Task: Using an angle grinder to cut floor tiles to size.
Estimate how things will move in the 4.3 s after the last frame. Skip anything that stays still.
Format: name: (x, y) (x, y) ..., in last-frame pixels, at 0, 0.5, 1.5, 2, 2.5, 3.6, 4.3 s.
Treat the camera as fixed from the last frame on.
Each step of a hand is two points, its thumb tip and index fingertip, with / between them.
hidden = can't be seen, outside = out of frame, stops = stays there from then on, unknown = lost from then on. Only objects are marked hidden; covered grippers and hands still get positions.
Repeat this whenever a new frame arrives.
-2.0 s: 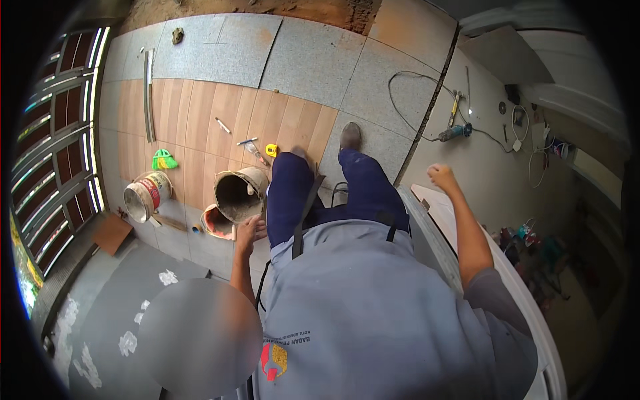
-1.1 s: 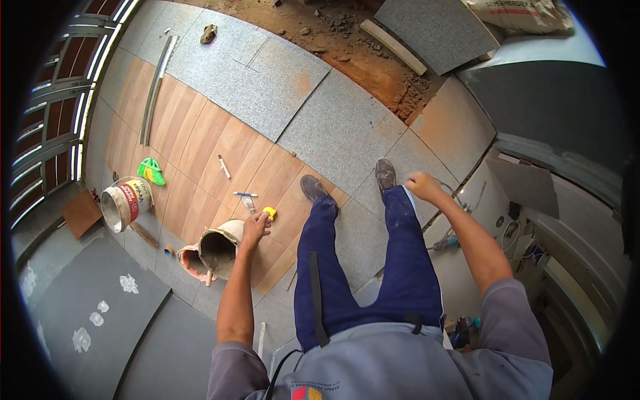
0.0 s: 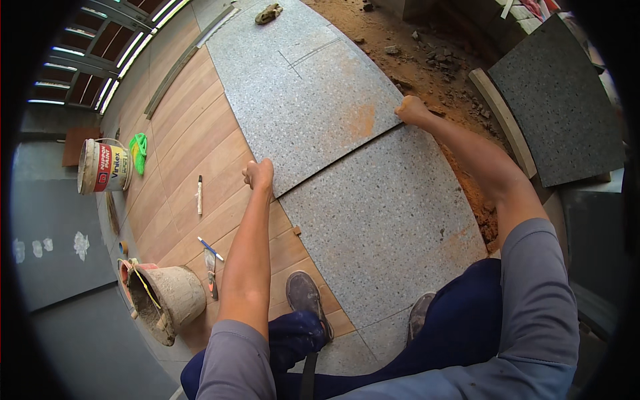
grey speckled tile with marked cut lines: (308, 112) (311, 107) (321, 104) (369, 134) (435, 182) (448, 189) (441, 182)
left hand: (267, 159)/(257, 167) (262, 155)/(258, 161) (261, 145)/(270, 146) (294, 178)/(303, 177) (354, 216)/(362, 232) (393, 234)/(390, 249) (407, 231)/(405, 248)
right hand: (396, 111)/(406, 111) (393, 105)/(403, 105) (394, 70)/(405, 75) (460, 108)/(463, 128) (517, 207)/(509, 217) (526, 191)/(522, 201) (519, 178)/(518, 185)

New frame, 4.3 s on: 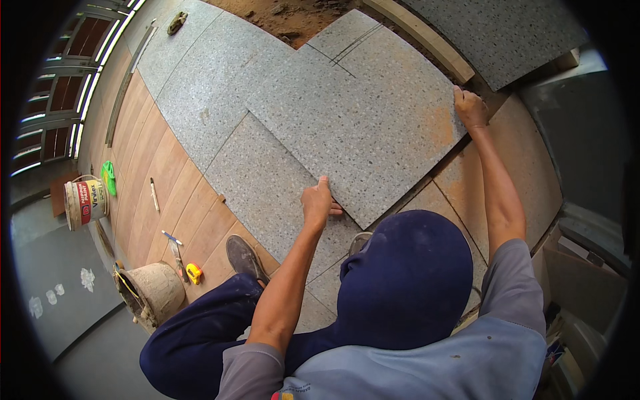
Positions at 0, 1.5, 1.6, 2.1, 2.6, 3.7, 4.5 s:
grey speckled tile with marked cut lines: (355, 115) (372, 111) stops
teal angle grinder: hidden (450, 365) (450, 365) (453, 365) (485, 348) (493, 153) (489, 158)
left hand: (324, 175)/(333, 194) (296, 117)/(285, 125) (293, 115)/(283, 124) (290, 108)/(280, 117) (314, 107)/(302, 121) (317, 140)/(305, 145) (291, 114)/(281, 115)
right hand: (457, 88)/(462, 97) (507, 335)/(507, 341) (496, 352)/(493, 360) (460, 354)/(450, 366) (485, 339)/(482, 343) (480, 170)/(499, 171) (475, 174)/(496, 172)

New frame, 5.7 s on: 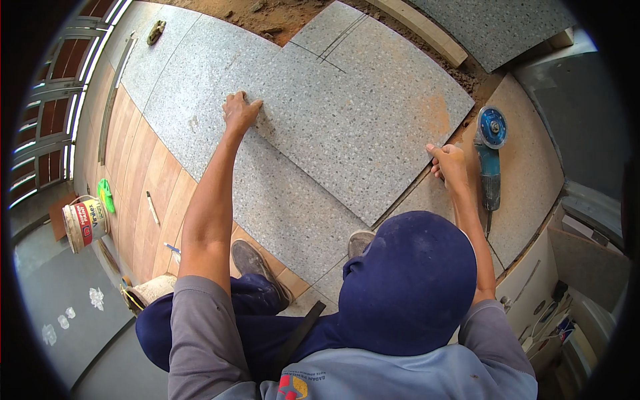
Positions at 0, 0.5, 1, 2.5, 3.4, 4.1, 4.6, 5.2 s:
grey speckled tile with marked cut lines: (357, 110) (358, 108) (358, 139) (359, 110) stops
teal angle grinder: (489, 155) (489, 155) (489, 155) (489, 155) (485, 157) (500, 126) (493, 116) (495, 116)
left hand: (260, 102)/(243, 94) (269, 119)/(249, 105) (289, 143)/(275, 122) (261, 129)/(237, 104) (422, 171)/(407, 155) (496, 200)/(479, 161) (489, 188)/(474, 154) (502, 181)/(488, 153)
right hand: (430, 147)/(436, 158) (422, 153)/(431, 165) (402, 178)/(414, 189) (437, 140)/(441, 149) (481, 167)/(481, 164) (511, 115)/(495, 110) (524, 111)/(492, 103) (522, 107)/(491, 105)

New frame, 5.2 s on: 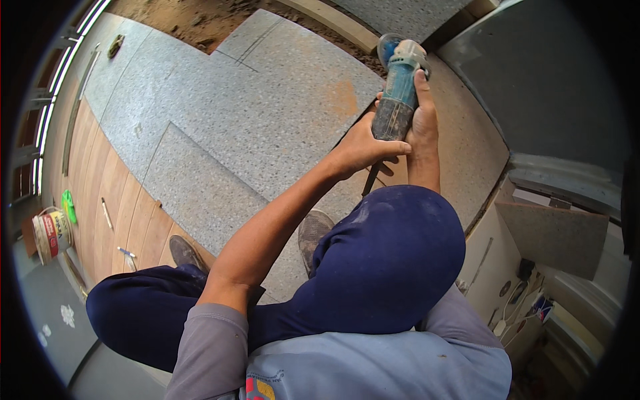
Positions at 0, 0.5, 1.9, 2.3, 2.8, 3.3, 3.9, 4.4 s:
teal angle grinder: (399, 90) (406, 94) (393, 33) (282, 2) (313, 24) (316, 49) (390, 9) (408, 15)
clear face shield with black frame: hidden hidden hidden hidden (242, 380) (242, 380) (211, 376) (91, 256)
left hand: (408, 150)/(395, 127) (411, 154)/(388, 117) (175, 149)/(174, 140) (178, 196)/(179, 184) (188, 314)/(186, 307) (252, 381)/(268, 361) (219, 356)/(224, 346) (113, 272)/(116, 264)
right hand: (425, 74)/(396, 81) (439, 78)/(398, 88) (388, 32)/(376, 36) (279, 2)/(278, 16) (307, 20)/(306, 31) (289, 47)/(296, 56) (389, 2)/(365, 10) (431, 16)/(387, 16)

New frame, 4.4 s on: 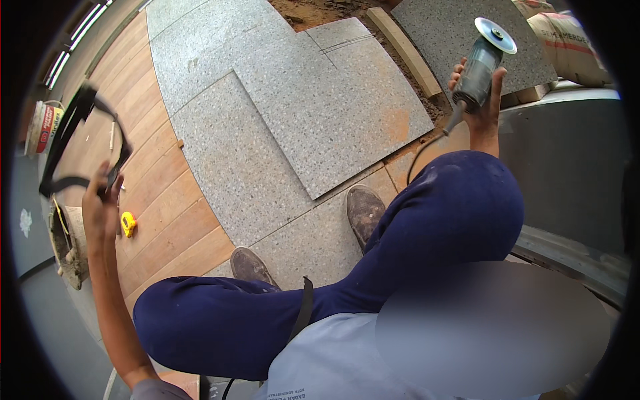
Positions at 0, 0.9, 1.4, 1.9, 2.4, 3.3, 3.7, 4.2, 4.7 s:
teal angle grinder: (481, 68) (421, 78) (374, 47) (351, 37) (338, 34) (333, 33) stops
clear face shield with black frame: (86, 142) (325, 1) (369, 0) (367, 2) (361, 3) outside stops
left hand: (101, 171)/(108, 165) (326, 25)/(321, 39) (383, 27)/(367, 43) (386, 30)/(358, 42) (382, 31)/(352, 42) stops
right hand: (498, 75)/(465, 62) (421, 82)/(413, 89) (377, 63)/(380, 64) (345, 44)/(351, 50) (332, 42)/(336, 43) (327, 42)/(332, 42) stops

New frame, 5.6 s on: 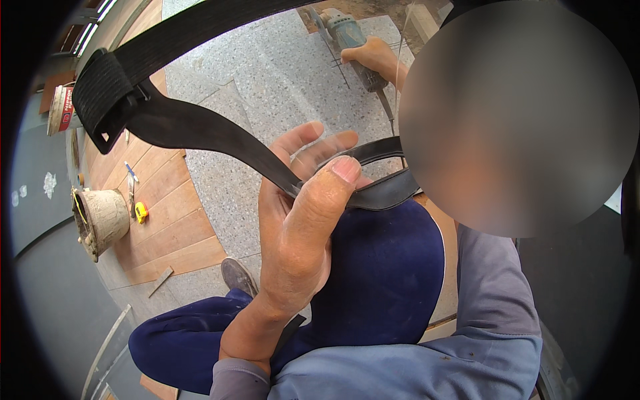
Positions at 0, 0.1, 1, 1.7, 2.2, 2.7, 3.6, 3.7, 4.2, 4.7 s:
teal angle grinder: (354, 46) (353, 46) (354, 44) (355, 47) (355, 48) (357, 51) (362, 59) (363, 59) (365, 64) (368, 68)
left hand: (336, 160)/(319, 131) (338, 160)/(320, 132) (340, 159)/(323, 130) (344, 162)/(323, 131) (344, 163)/(323, 131) (347, 163)/(326, 130) (345, 166)/(325, 132) (346, 166)/(324, 133) (347, 168)/(326, 132) (345, 172)/(325, 135)
right hand: (346, 58)/(356, 55) (345, 58)/(356, 55) (344, 56)/(356, 54) (345, 58)/(354, 54) (346, 61)/(356, 57) (349, 64)/(357, 60) (351, 71)/(361, 67) (352, 72)/(361, 69) (355, 76)/(362, 72) (357, 80)/(365, 76)

